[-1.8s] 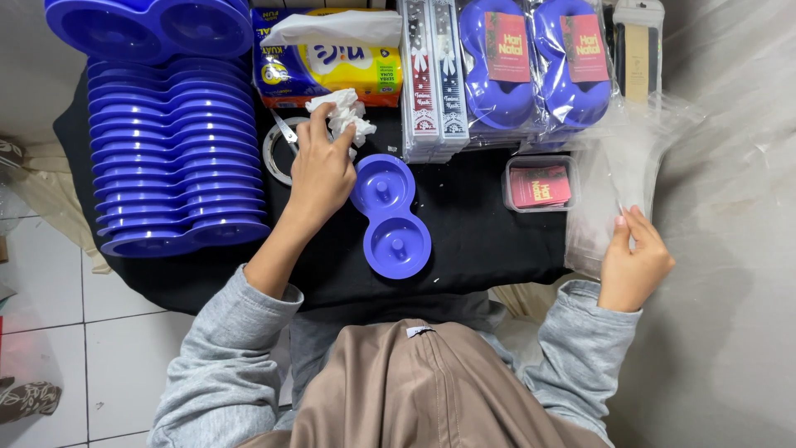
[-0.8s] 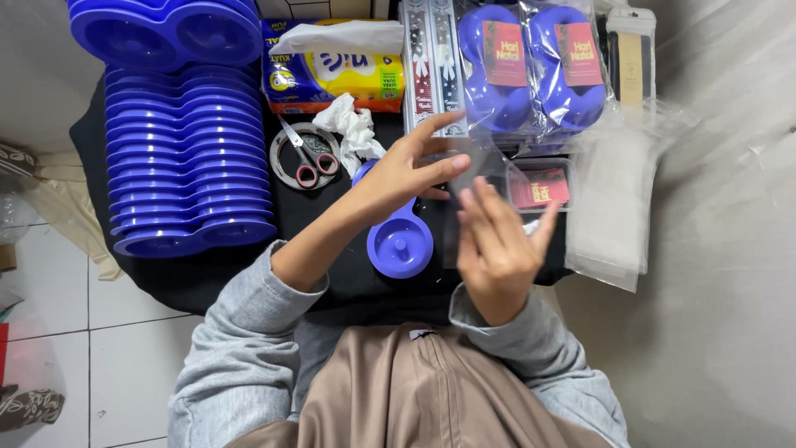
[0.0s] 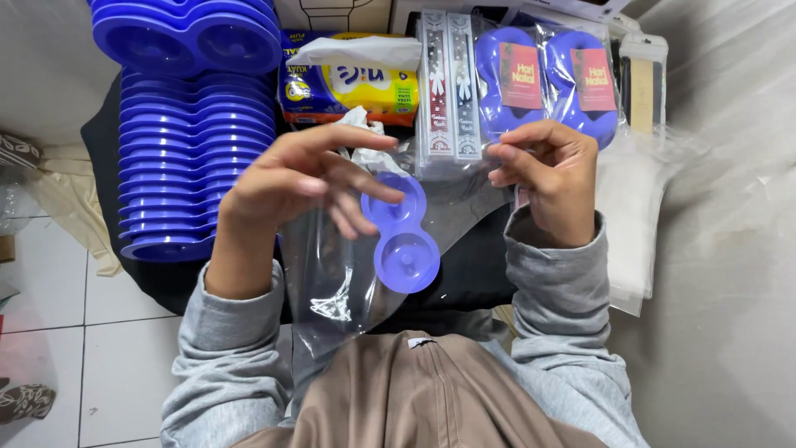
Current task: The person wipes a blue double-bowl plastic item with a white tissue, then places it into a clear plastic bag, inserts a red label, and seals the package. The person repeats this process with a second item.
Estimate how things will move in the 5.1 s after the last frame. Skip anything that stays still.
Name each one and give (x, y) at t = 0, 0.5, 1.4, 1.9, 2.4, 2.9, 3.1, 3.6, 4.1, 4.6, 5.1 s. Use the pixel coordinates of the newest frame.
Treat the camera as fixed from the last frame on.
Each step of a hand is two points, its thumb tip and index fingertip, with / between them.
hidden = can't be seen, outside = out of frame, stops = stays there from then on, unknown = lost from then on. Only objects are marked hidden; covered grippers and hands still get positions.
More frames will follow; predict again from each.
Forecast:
blue double-bowl plastic mold: (400, 233) (400, 233) (400, 233) (400, 233) (464, 223) (503, 223) (477, 227) (428, 215) (410, 206) (404, 203) (397, 201)
clear plastic bag: (361, 255) (318, 244) (314, 203) (288, 215) (282, 215) (308, 221) (320, 215) (307, 205) (325, 207) (349, 187) (356, 180)
left hand: (319, 193)/(392, 139) (409, 226)/(359, 161) (378, 219)/(375, 195) (325, 228)/(317, 206) (326, 224)/(315, 201) (363, 242)/(358, 220) (372, 241)/(370, 213) (369, 230)/(359, 199) (372, 229)/(362, 211) (361, 220)/(358, 208) (339, 203)/(341, 187)
right hand: (501, 149)/(506, 138) (460, 169)/(466, 165) (424, 214)/(426, 185) (442, 246)/(453, 240) (503, 220)/(507, 222) (558, 199)/(563, 195) (520, 197)/(528, 196) (492, 202)/(472, 175) (484, 220)/(490, 201) (476, 223)/(479, 211) (466, 228)/(470, 218)

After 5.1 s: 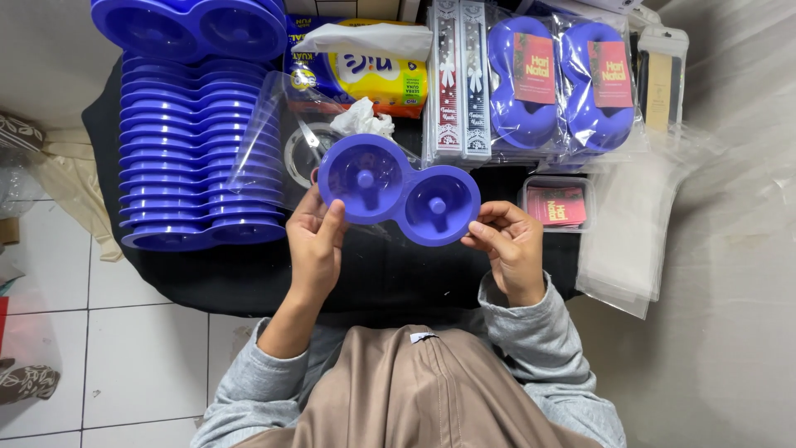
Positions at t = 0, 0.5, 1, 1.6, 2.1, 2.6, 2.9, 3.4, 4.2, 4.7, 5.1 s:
blue double-bowl plastic mold: (403, 192) (394, 193) (391, 203) (393, 204) (400, 221) (409, 198) (407, 190) (405, 205) (393, 217) (374, 206) (373, 207)
clear plastic bag: (361, 168) (370, 177) (392, 193) (402, 204) (412, 223) (436, 201) (431, 195) (430, 205) (421, 216) (407, 204) (408, 204)
left hand: (342, 192)/(344, 175) (334, 196)/(334, 175) (326, 212)/(327, 188) (343, 224)/(337, 208) (310, 216)/(323, 178) (328, 222)/(338, 189) (324, 224)/(324, 179) (330, 242)/(320, 169) (335, 241)/(327, 188) (321, 236)/(311, 183) (315, 234)/(305, 182)
right hand: (473, 222)/(477, 211) (464, 225)/(467, 215) (465, 223)/(468, 213) (460, 217)/(474, 199) (487, 235)/(488, 235) (510, 190)/(494, 195) (478, 223)/(483, 210) (485, 228)/(494, 226) (489, 242)/(487, 231) (588, 204)/(590, 198) (542, 221)/(573, 189)

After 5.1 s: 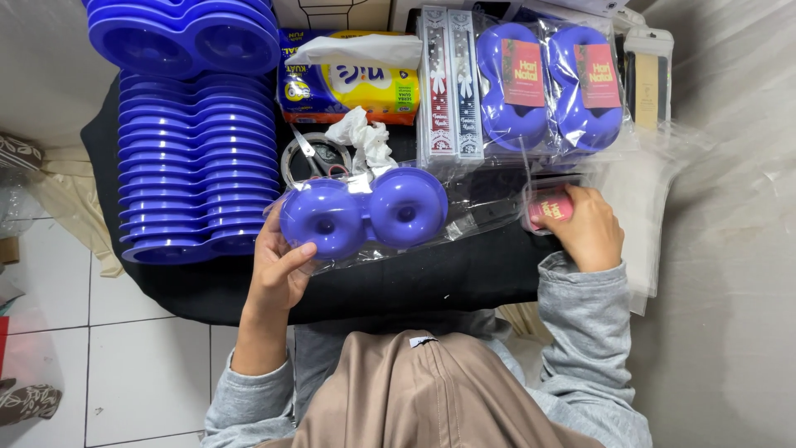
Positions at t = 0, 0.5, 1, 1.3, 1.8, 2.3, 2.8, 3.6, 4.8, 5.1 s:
blue double-bowl plastic mold: (366, 213) (361, 213) (356, 209) (363, 214) (368, 217) (366, 216) (371, 218) (376, 221) (386, 220) (388, 221)
clear plastic bag: (400, 209) (397, 209) (393, 205) (400, 211) (404, 213) (402, 211) (407, 214) (402, 223) (415, 224) (413, 224)
red Hari Natal label: (551, 208) (553, 205) (569, 207) (590, 201) (507, 200) (488, 222) (511, 192) (458, 214) (421, 227) (413, 231)
left hand: (310, 242)/(298, 191) (308, 244)/(294, 190) (306, 244)/(292, 190) (310, 245)/(301, 189) (310, 243)/(303, 189) (309, 241)/(302, 192) (314, 244)/(305, 191) (322, 248)/(314, 195) (349, 252)/(336, 201) (347, 253)/(335, 201)
right hand: (534, 222)/(563, 189) (542, 210)/(570, 188) (591, 192)/(594, 195) (616, 179)/(618, 187) (535, 176)/(549, 169) (514, 226)/(506, 201) (512, 208)/(512, 195) (482, 228)/(480, 206) (452, 236)/(463, 226) (461, 237)/(457, 232)

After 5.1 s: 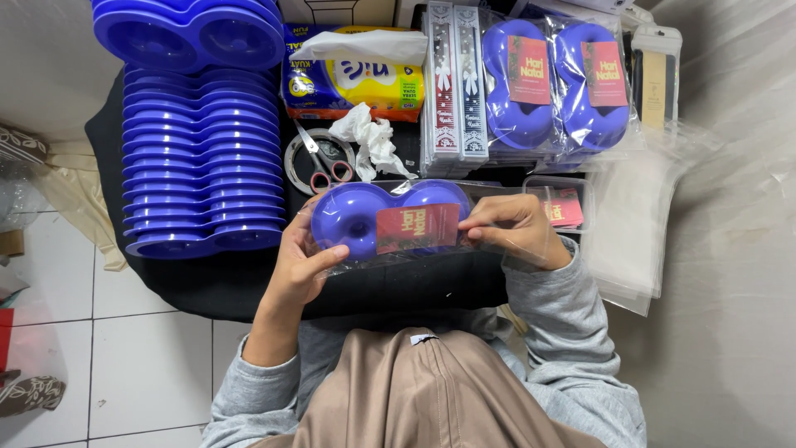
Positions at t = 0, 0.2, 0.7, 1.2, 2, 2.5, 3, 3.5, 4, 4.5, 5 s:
blue double-bowl plastic mold: (391, 218) (392, 218) (398, 221) (396, 222) (421, 200) (399, 214) (394, 213) (394, 220) stops
clear plastic bag: (417, 221) (418, 222) (424, 225) (422, 222) (421, 202) (398, 212) (392, 211) (393, 217) (392, 222) stops
red Hari Natal label: (418, 228) (412, 229) (404, 235) (397, 236) (426, 214) (398, 234) (395, 232) (393, 241) stops
left hand: (349, 250)/(338, 197) (350, 250)/(338, 198) (356, 254)/(346, 204) (349, 251)/(339, 198) (363, 254)/(360, 191) (369, 155)/(367, 152) (338, 154)/(344, 142) (342, 159)/(347, 156) (337, 165)/(345, 165) (340, 166)/(351, 165) (345, 167)/(363, 168)
right hand: (464, 235)/(461, 230) (465, 236)/(455, 228) (466, 242)/(450, 233) (523, 214)/(487, 178) (511, 158)/(489, 139) (435, 150)/(414, 145) (447, 146)/(444, 147) (438, 157)/(436, 154) (445, 163)/(435, 169) (439, 166)/(430, 169) (444, 167)/(436, 165)

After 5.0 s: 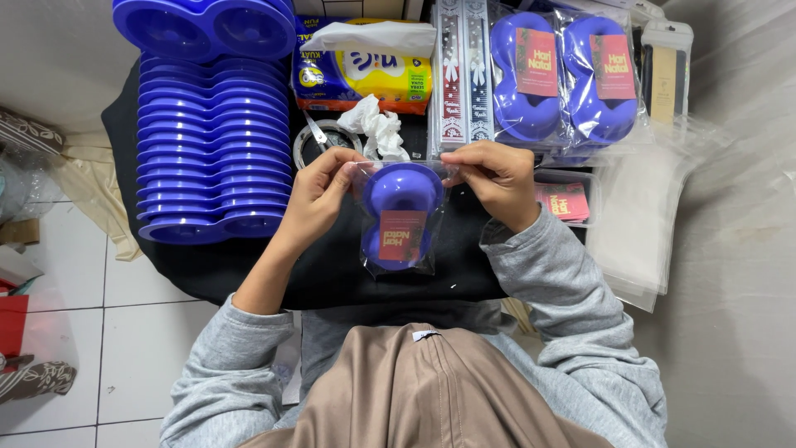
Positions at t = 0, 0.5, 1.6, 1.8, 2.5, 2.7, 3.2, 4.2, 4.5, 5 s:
blue double-bowl plastic mold: (403, 217) (403, 218) (404, 216) (406, 220) (409, 217) (411, 215) (415, 204) (420, 183) (424, 194) (428, 195)
clear plastic bag: (402, 217) (401, 218) (403, 216) (405, 220) (409, 218) (411, 216) (418, 207) (417, 187) (421, 198) (425, 198)
left hand: (355, 160)/(373, 161) (351, 165)/(378, 178) (397, 206)/(389, 172) (396, 210)/(388, 175) (396, 203)/(386, 163) (396, 201)/(386, 161) (383, 192)/(368, 151) (370, 203)/(364, 162) (389, 219)/(382, 168) (394, 225)/(386, 174)
right hand: (452, 161)/(444, 158) (449, 163)/(444, 157) (456, 160)/(450, 153) (461, 164)/(459, 154) (438, 201)/(442, 184) (441, 198)/(445, 183) (445, 187)/(450, 175) (393, 243)/(384, 231) (406, 221)/(408, 196) (410, 213)/(411, 189)

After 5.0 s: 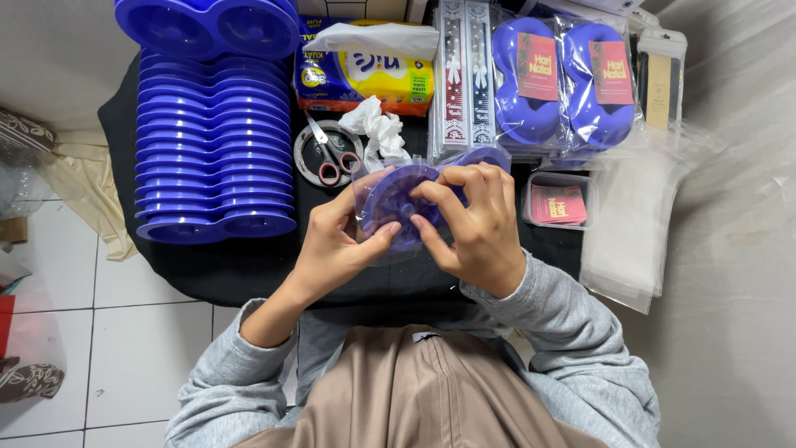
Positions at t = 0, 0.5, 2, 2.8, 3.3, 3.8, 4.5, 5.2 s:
blue double-bowl plastic mold: (433, 195) (433, 195) (430, 208) (426, 201) (416, 189) (409, 253) (414, 169) (563, 59)
clear plastic bag: (429, 198) (429, 197) (426, 208) (423, 198) (416, 190) (408, 256) (414, 172) (562, 64)
red Hari Natal label: hidden hidden hidden hidden (422, 204) (413, 263) (418, 174) (579, 40)
left hand: (398, 224)/(391, 174) (396, 225)/(389, 175) (403, 238)/(404, 189) (363, 213)/(373, 158) (396, 191)/(383, 157) (406, 230)/(411, 198) (346, 157)/(374, 151) (322, 152)/(381, 139)
right hand: (414, 213)/(416, 189) (413, 213)/(414, 178) (442, 174)/(440, 177) (441, 227)/(446, 206) (447, 157)/(438, 141) (451, 192)/(465, 126) (468, 201)/(477, 150) (601, 85)/(617, 69)

